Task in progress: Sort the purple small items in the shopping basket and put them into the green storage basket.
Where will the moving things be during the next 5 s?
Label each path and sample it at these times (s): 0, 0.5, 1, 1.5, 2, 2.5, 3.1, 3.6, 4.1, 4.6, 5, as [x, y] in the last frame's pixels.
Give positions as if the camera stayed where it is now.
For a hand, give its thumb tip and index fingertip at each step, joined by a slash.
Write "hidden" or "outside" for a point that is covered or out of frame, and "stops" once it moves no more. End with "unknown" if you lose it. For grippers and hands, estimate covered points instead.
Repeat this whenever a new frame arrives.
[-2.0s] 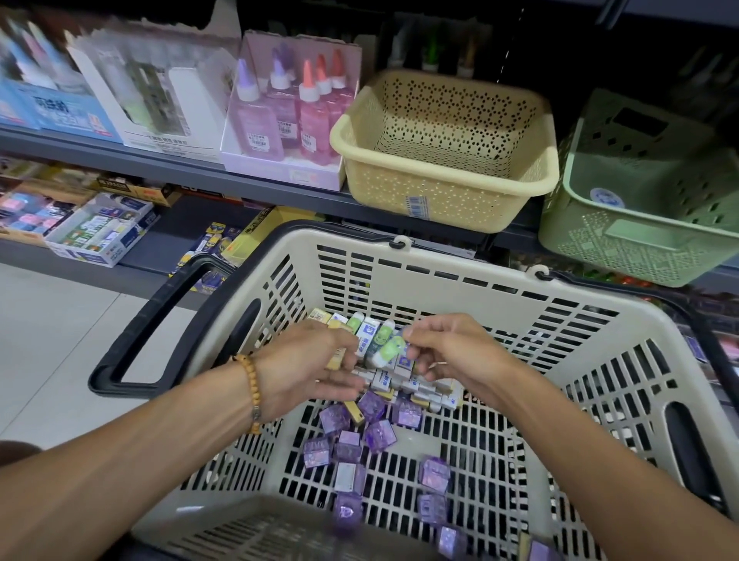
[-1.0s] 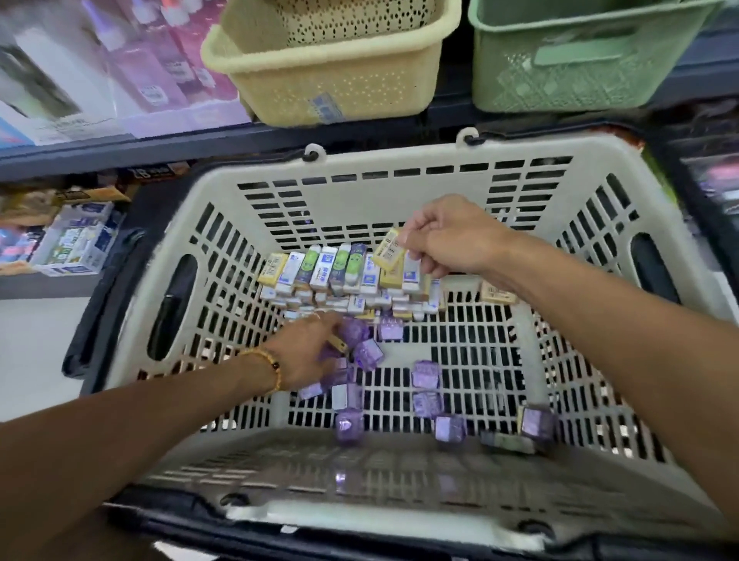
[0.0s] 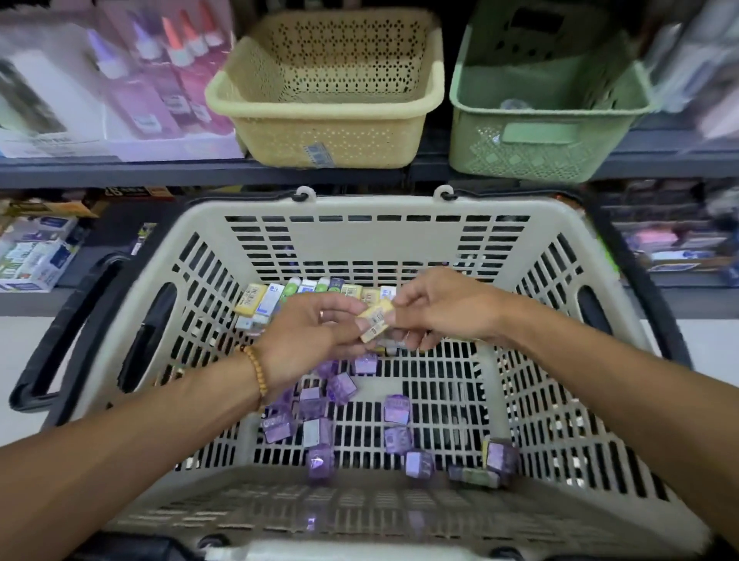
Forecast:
yellow eraser: [375, 320] [481, 244] [482, 247] [477, 253] [469, 252] [462, 258] [445, 268] [409, 299] hidden hidden hidden
yellow eraser: [469, 329] [469, 329] [467, 389] [465, 459] [456, 459] [449, 464] [448, 457] [326, 360] [316, 324] [267, 338] [283, 326]
yellow eraser: [486, 451] [486, 451] [486, 451] [486, 451] [486, 451] [482, 459] [477, 468] [353, 351] [337, 312] [262, 321] [297, 291]
green and grey eraser: [473, 475] [473, 475] [473, 475] [473, 475] [473, 475] [473, 475] [479, 484] [358, 366] [348, 306] [305, 300] [335, 302]
left hand: [368, 330]/[368, 317] [485, 351]/[485, 311] [471, 419]/[482, 419] [469, 469]/[498, 436] [473, 480]/[507, 433] [452, 479]/[468, 453] [474, 487]/[471, 475] [354, 382]/[357, 365] [349, 331]/[339, 317] [255, 336]/[265, 323] [272, 324]/[264, 317]
right hand: [385, 318]/[385, 329] [492, 237]/[501, 252] [496, 240]/[501, 255] [490, 245]/[495, 255] [484, 244]/[489, 254] [476, 250]/[484, 259] [459, 259]/[467, 269] [413, 287]/[416, 300] [331, 316]/[337, 307] [299, 283]/[305, 291] [324, 288]/[330, 291]

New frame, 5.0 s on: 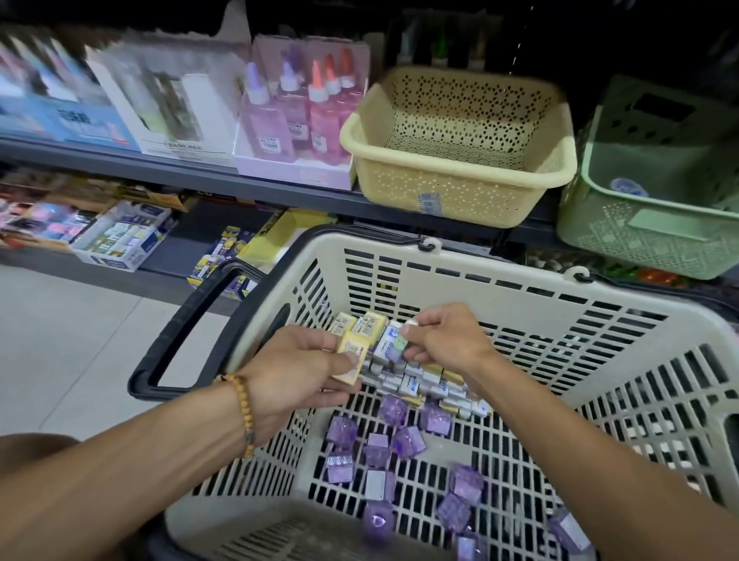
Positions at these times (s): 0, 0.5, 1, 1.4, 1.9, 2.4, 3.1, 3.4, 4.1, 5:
yellow eraser: [350, 359] [379, 354] [525, 343] stops
green and grey eraser: [400, 342] [449, 339] [498, 337] stops
bunch of purple sharpeners: [376, 450] [376, 450] [376, 450] [399, 467] [393, 478] [423, 514] [537, 440] [584, 397] [642, 226] [624, 150]
small bunch of purple sharpeners: [465, 482] [465, 482] [465, 482] [465, 482] [453, 495] [510, 540] [650, 451] [705, 398] outside [626, 196]
purple sharpener: [453, 511] [453, 511] [453, 511] [453, 511] [453, 511] [486, 528] [581, 550] [581, 550] hidden hidden
left hand: [359, 362]/[355, 355] [387, 359]/[383, 347] [405, 411]/[407, 384] [406, 479]/[412, 440] [389, 512]/[415, 458] outside/[440, 489] [550, 468]/[557, 423] [600, 417]/[594, 358] [657, 251]/[671, 189] [648, 181]/[630, 128]
right hand: [401, 331]/[405, 334] [383, 334]/[380, 344] [488, 341]/[478, 355] [506, 522]/[512, 510] [449, 490]/[447, 472] outside/[502, 535] [617, 486]/[620, 459] [656, 400]/[633, 354] outside/[733, 235] [597, 206]/[593, 203]

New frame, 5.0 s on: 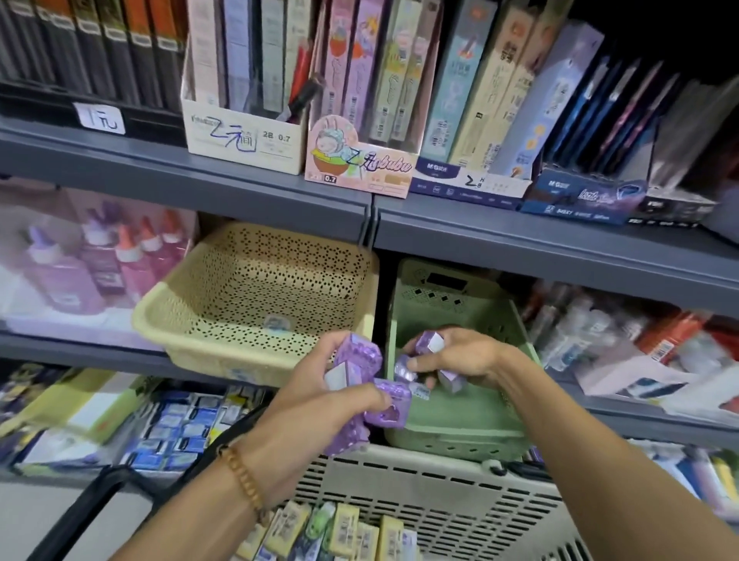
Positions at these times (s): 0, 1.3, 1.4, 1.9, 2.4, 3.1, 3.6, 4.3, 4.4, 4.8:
bunch of purple sharpeners: [360, 391] [375, 394] [375, 395] [370, 395] [370, 398] [366, 396] [364, 397] [368, 410] [368, 411] [375, 412]
small bunch of purple sharpeners: [426, 360] [428, 359] [426, 366] [434, 372] [430, 368] [420, 361] [415, 349] [425, 359] stops
left hand: [393, 405]/[384, 348] [404, 400]/[396, 351] [404, 399]/[394, 351] [403, 396]/[391, 348] [402, 397]/[391, 348] [399, 397]/[386, 349] [393, 392]/[382, 352] [413, 393]/[389, 358] [413, 400]/[383, 352] [422, 416]/[407, 368]
right hand: [406, 367]/[407, 359] [423, 379]/[424, 341] [424, 376]/[420, 350] [456, 332]/[453, 352] [439, 385]/[450, 375] [404, 379]/[412, 330] [414, 355]/[419, 324] [450, 383]/[458, 354] [471, 374]/[480, 351] [487, 363]/[487, 358]

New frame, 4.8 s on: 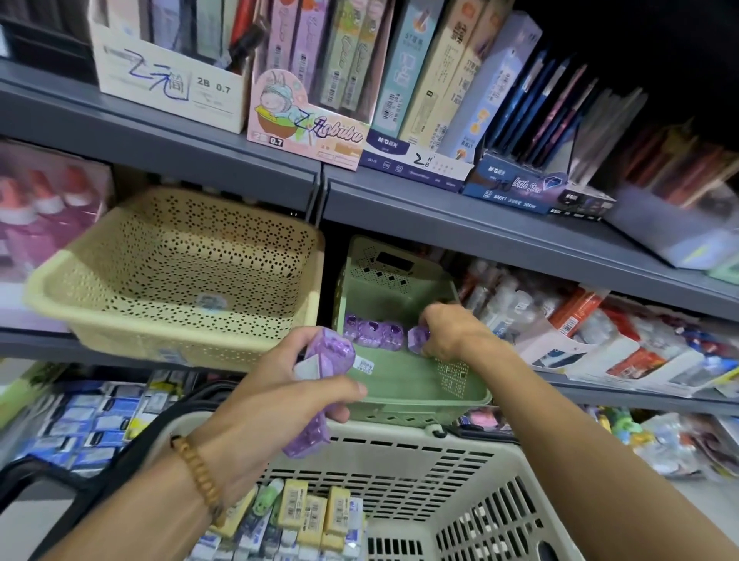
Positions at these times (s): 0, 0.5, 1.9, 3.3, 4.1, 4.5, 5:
bunch of purple sharpeners: [321, 384] [324, 389] [298, 392] [317, 397] [397, 352] stops
left hand: [367, 388]/[353, 342] [375, 402]/[360, 348] [307, 305]/[326, 359] [340, 391]/[324, 360] [352, 368]/[341, 358] [366, 391]/[343, 352] [355, 430]/[361, 412]
right hand: [425, 339]/[426, 335] [404, 331]/[376, 311] [350, 336]/[352, 330] [374, 355]/[378, 349] [386, 375]/[400, 345] [390, 370]/[396, 347] [448, 362]/[440, 352]

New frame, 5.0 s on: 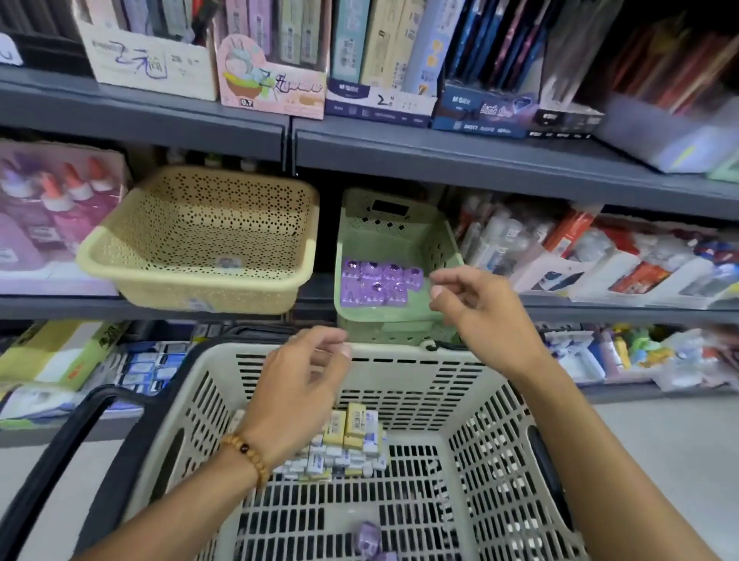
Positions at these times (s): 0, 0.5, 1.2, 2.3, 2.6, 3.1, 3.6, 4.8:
purple sharpener: hidden outside outside [384, 439] [402, 344] [421, 291] hidden hidden
purple sharpener: hidden outside outside [309, 453] [303, 386] [296, 333] [298, 323] [292, 329]
purple sharpener: hidden outside outside [346, 420] [336, 344] [313, 280] [305, 270] [311, 279]
purple sharpener: [385, 556] [385, 556] [290, 549] [346, 448] [346, 374] [334, 311] [334, 298] [371, 286]
purple sharpener: [367, 538] [367, 538] outside hidden hidden hidden hidden hidden
left hand: [350, 346]/[355, 334] outside/[415, 537] outside [346, 446]/[360, 437] [339, 370]/[356, 352] [322, 301]/[337, 288] [316, 280]/[340, 278] [325, 298]/[334, 289]
right hand: [429, 288]/[423, 280] [429, 531]/[425, 545] outside [385, 435]/[374, 415] [404, 355]/[406, 323] [430, 293]/[418, 285] [374, 278]/[372, 271] [361, 301]/[360, 269]

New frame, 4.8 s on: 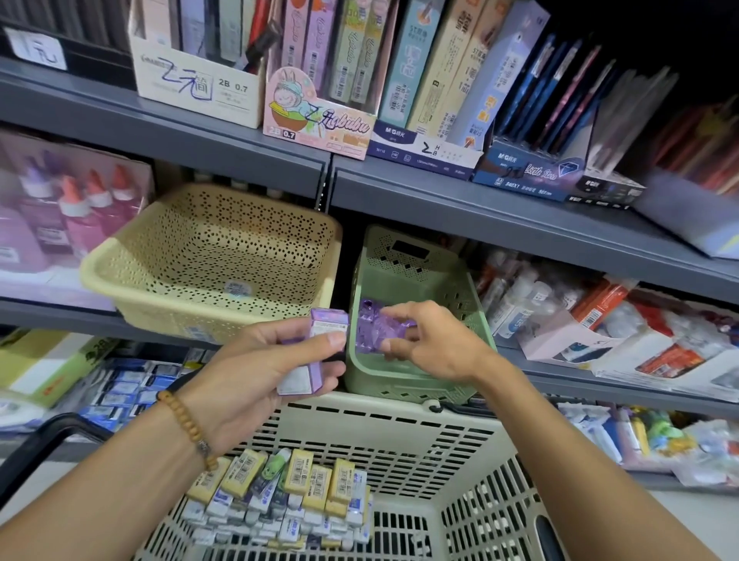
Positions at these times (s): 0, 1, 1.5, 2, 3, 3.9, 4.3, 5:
purple sharpener: [299, 378] [303, 368] [314, 396] [305, 392] [315, 376] [349, 346] [401, 338] [435, 352]
purple sharpener: [329, 325] [331, 367] [313, 346] [339, 347] [430, 342] hidden hidden [416, 358]
purple sharpener: [387, 332] [366, 351] stops
purple sharpener: hidden hidden [407, 338] [392, 349] [390, 356] stops
left hand: [342, 350]/[351, 337] [347, 391]/[347, 355] [343, 350]/[335, 330] [342, 346]/[354, 345] [322, 377]/[335, 350] [345, 339]/[367, 334] [370, 350]/[368, 341] [382, 374]/[369, 357]
right hand: [374, 346]/[376, 310] [356, 326]/[362, 340] [407, 360]/[403, 336] [385, 363]/[389, 345] [419, 361]/[417, 341] [348, 374]/[342, 339] [400, 366]/[409, 329] [435, 371]/[430, 355]

